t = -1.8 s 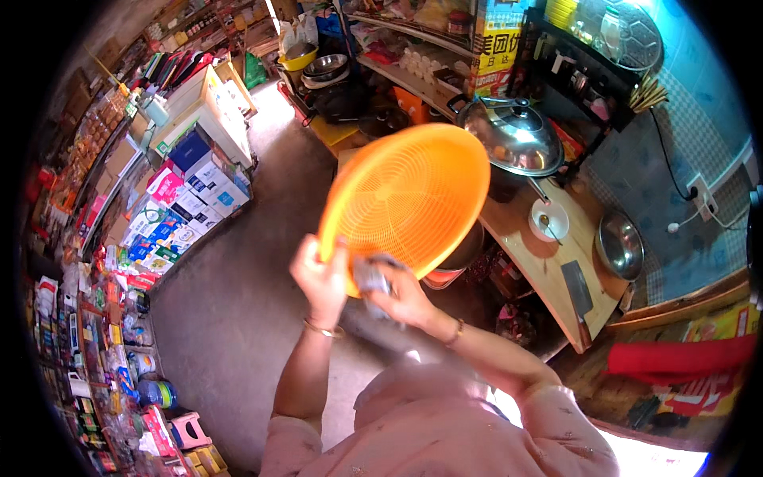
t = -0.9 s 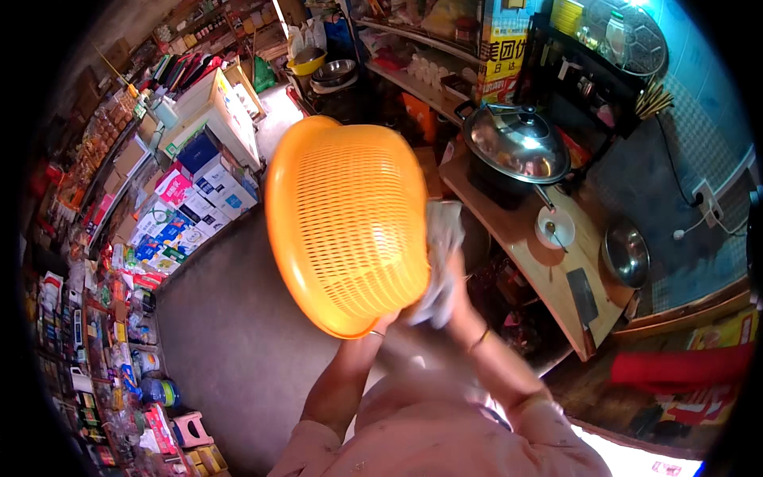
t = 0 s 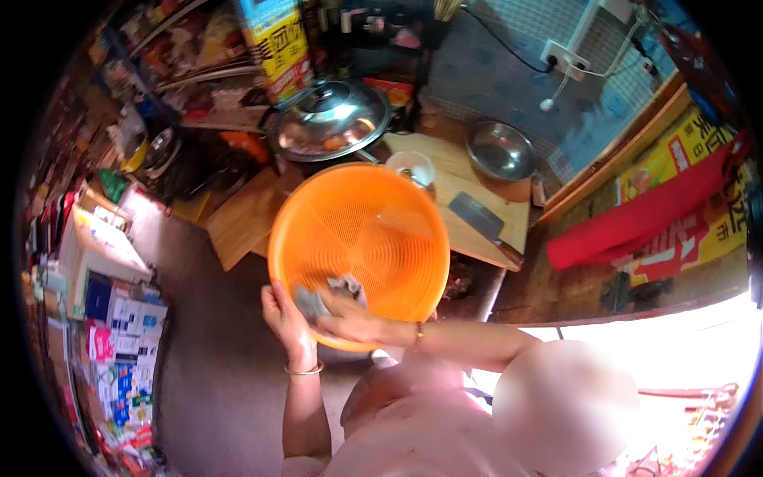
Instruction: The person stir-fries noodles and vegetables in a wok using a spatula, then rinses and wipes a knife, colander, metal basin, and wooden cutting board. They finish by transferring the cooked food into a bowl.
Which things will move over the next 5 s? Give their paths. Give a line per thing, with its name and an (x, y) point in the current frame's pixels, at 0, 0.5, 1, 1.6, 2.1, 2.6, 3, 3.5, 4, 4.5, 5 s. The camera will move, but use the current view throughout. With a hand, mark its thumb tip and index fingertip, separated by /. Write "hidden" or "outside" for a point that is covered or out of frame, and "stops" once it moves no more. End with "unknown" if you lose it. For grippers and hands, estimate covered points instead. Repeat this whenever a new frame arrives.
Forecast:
orange plastic colander: (359, 253) (468, 231) (478, 204) (467, 196) stops
grey dishcloth: (328, 298) (513, 227) (542, 202) (476, 244) (396, 292) (359, 237) (268, 263) (224, 263) (222, 258) (221, 246) (215, 310)
shiny steel basin: (500, 150) (500, 150) (519, 135) (358, 286) (275, 235) (270, 212) (264, 255) (221, 289) (204, 295) (246, 274) (233, 274)
left hand: (281, 282)/(293, 295) (419, 241)/(415, 247) (434, 226)/(425, 225) (360, 331)/(365, 323) (273, 276)/(247, 266) (259, 262)/(230, 241) (255, 302)/(235, 288) (236, 350)/(229, 334) (233, 353)/(232, 341) (270, 342)/(267, 331) (254, 349)/(252, 337)
right hand: (328, 319)/(318, 298) (524, 184)/(512, 192) (541, 178)/(539, 182) (421, 311)/(420, 318) (400, 278)/(388, 277) (375, 256)/(364, 244) (262, 245)/(240, 246) (216, 235)/(211, 224) (247, 253)/(243, 245) (220, 270)/(206, 252) (234, 331)/(223, 336)

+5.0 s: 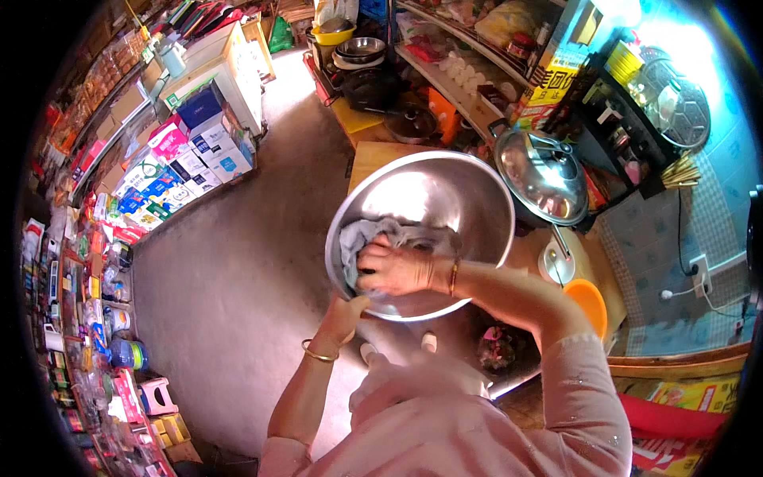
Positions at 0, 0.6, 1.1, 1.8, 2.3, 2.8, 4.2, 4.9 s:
grey dishcloth: (372, 244) (377, 300) (403, 213) (394, 250) (440, 267) (417, 202) (340, 268) (448, 282)
shiny steel basin: (420, 234) (391, 223) (401, 254) (378, 204) (341, 267) (385, 272) (391, 305) (398, 206)
left hand: (371, 301)/(377, 289) (355, 292)/(357, 282) (349, 303)/(352, 282) (354, 280)/(357, 273) (354, 309)/(336, 312) (322, 269)/(330, 293) (357, 297)/(355, 275) (357, 277)/(368, 260)
right hand: (373, 275)/(361, 272) (382, 307)/(376, 293) (405, 193)/(396, 181) (402, 251)/(399, 245) (460, 241)/(452, 228) (416, 203)/(408, 201) (371, 288)/(368, 257) (484, 252)/(446, 233)

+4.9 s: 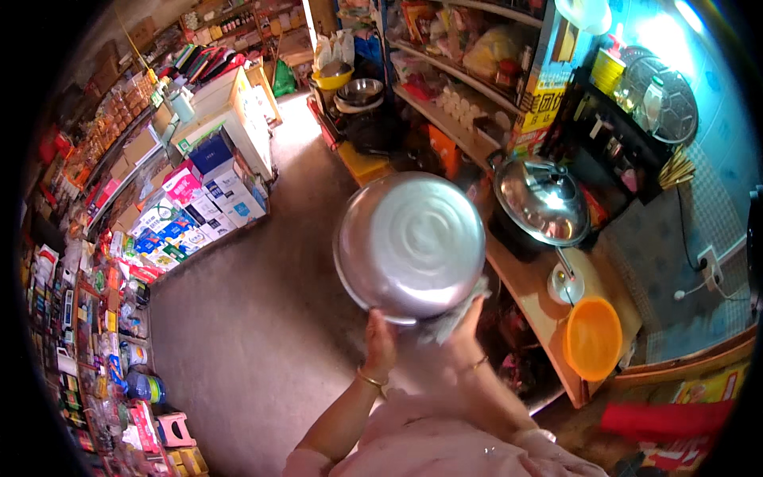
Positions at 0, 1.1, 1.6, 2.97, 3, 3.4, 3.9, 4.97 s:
orange plastic colander: (593, 339) (593, 339) (593, 339) (333, 151) (332, 144) (341, 71) (362, 77) (373, 92)
grey dishcloth: (459, 315) (453, 300) (494, 374) (346, 178) (346, 172) (363, 133) (331, 137) (396, 211)
shiny steel basin: (409, 247) (454, 331) (450, 282) hidden hidden hidden hidden hidden
left hand: (374, 313)/(384, 298) (404, 363)/(410, 357) (417, 324)/(420, 317) (308, 169)/(311, 168) (307, 164)/(310, 163) (331, 91)/(334, 92) (350, 96)/(353, 101) (367, 213)/(363, 220)
right hand: (491, 284)/(456, 269) (449, 316)/(441, 312) (515, 342)/(489, 354) (359, 164)/(354, 175) (358, 159)/(353, 170) (383, 132)/(376, 132) (335, 153)/(341, 151) (395, 223)/(396, 225)

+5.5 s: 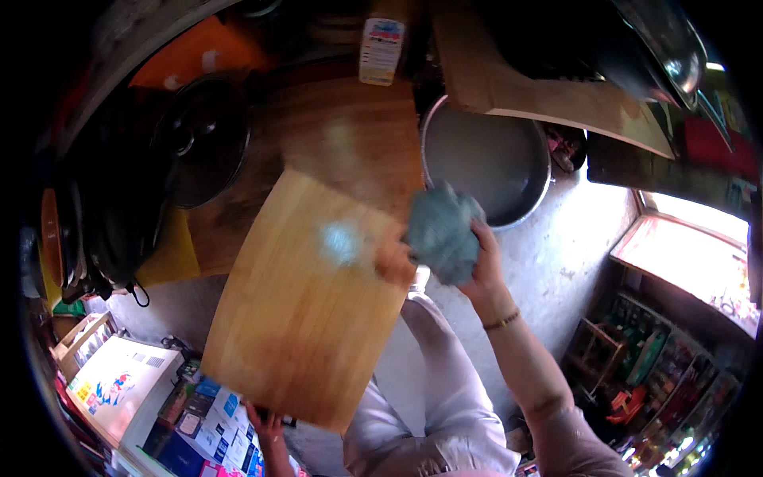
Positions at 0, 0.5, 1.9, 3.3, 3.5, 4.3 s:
grey dishcloth: (444, 233) (349, 145) (349, 145) (349, 145) hidden hidden
wooden cutting board: (310, 301) (394, 319) (622, 195) (574, 191) (564, 193) (553, 219)
green scouring pad: hidden hidden (441, 260) (440, 162) (437, 318) (452, 271)
left hand: (243, 408)/(250, 396) (262, 427)/(280, 419) (407, 375)/(439, 356) (362, 351)/(401, 357) (362, 352)/(402, 361) (360, 369)/(406, 372)
right hand: (466, 218)/(434, 208) (531, 211)/(517, 205) (477, 292)/(447, 245) (444, 182)/(448, 152) (460, 349)/(443, 292) (466, 302)/(458, 259)

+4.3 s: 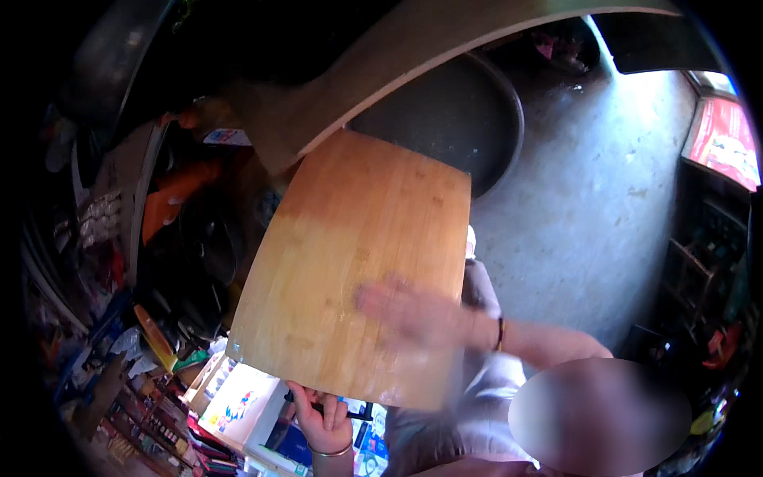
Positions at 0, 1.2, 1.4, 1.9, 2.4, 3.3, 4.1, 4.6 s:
grey dishcloth: hidden (237, 307) (281, 305) (282, 182) (297, 309) (305, 301) (368, 221) (368, 287)
wooden cutting board: (358, 272) (333, 286) (351, 247) (349, 252) (338, 245) stops
left hand: (285, 386)/(312, 390) (312, 334)/(324, 337) (313, 315)/(323, 311) (308, 310)/(323, 310) (304, 304)/(313, 301) (294, 307)/(311, 300) (290, 311)/(307, 309) (291, 310)/(307, 311)
right hand: (391, 323)/(373, 284) (262, 300)/(249, 285) (289, 325)/(272, 313) (305, 170)/(293, 153) (315, 324)/(304, 312) (333, 312)/(315, 304) (397, 227)/(391, 206) (371, 298)/(382, 284)

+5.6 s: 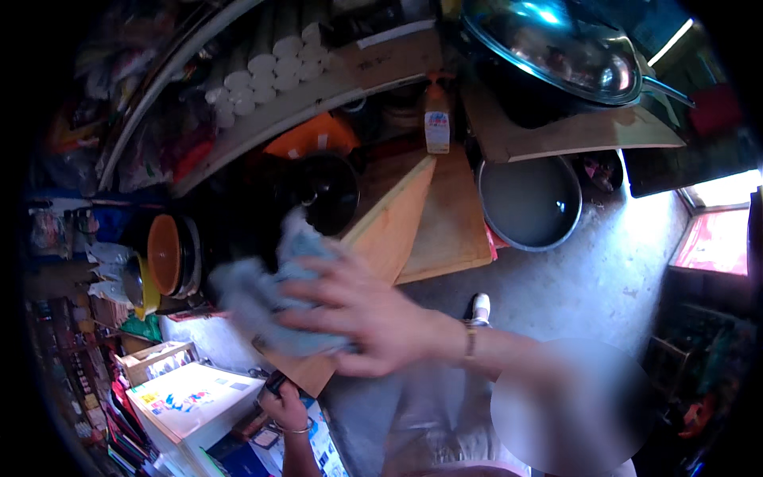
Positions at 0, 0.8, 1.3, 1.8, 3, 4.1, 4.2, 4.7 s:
grey dishcloth: (277, 292) (412, 234) (341, 237) (415, 194) (558, 292) (391, 252) (398, 229) (382, 162)
wooden cutting board: (376, 244) (313, 288) (321, 243) (305, 232) (418, 312) (344, 382) (328, 398) (356, 398)
left hand: (275, 376)/(289, 391) (227, 412)/(244, 410) (251, 338)/(268, 353) (215, 320)/(230, 333) (416, 385)/(419, 361) (361, 455)/(363, 439) (335, 458)/(336, 441) (352, 439)/(350, 432)
right hand: (347, 349)/(311, 308) (410, 231)/(406, 226) (350, 277)/(353, 242) (402, 205)/(404, 196) (561, 314)/(542, 303) (388, 231)/(383, 219) (397, 220)/(393, 203) (370, 191)/(370, 173)

